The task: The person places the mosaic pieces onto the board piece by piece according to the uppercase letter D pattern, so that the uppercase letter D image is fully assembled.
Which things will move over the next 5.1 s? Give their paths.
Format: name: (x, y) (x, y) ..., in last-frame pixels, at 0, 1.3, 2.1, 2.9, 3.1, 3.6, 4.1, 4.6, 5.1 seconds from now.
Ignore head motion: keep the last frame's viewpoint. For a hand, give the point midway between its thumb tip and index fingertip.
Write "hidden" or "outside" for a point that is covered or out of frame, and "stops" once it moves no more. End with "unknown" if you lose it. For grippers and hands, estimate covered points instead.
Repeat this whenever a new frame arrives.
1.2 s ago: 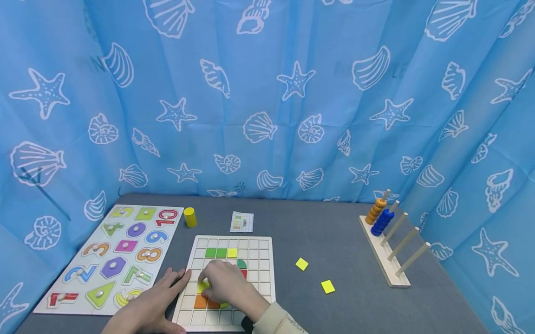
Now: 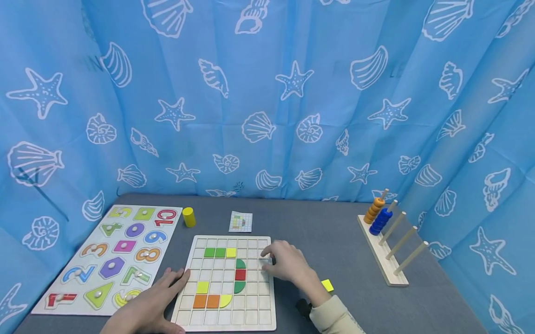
yellow square mosaic tile: hidden (300, 264) (299, 263) (278, 259) (269, 262) (242, 265) (217, 272) (207, 274) (206, 274)
right hand: (266, 263) (302, 265) (302, 265) (279, 262) (271, 263) (245, 267) (221, 274) (211, 276) (213, 275)

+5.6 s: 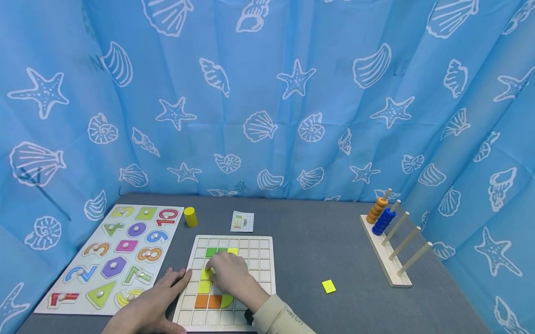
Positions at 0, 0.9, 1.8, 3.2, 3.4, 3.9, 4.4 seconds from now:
yellow square mosaic tile: (329, 287) (329, 287) hidden (325, 284) (324, 284) (314, 280) (287, 270)
right hand: (212, 275) (222, 271) (284, 274) (323, 288) (323, 288) (313, 285) (285, 273)

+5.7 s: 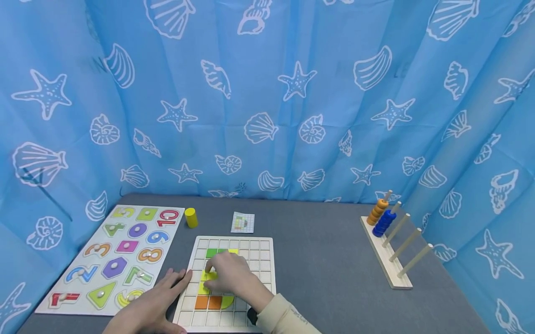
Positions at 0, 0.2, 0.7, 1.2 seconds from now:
yellow square mosaic tile: (212, 276) (207, 273) (210, 271) (209, 264)
right hand: (211, 279) (207, 277) (214, 273) (215, 264)

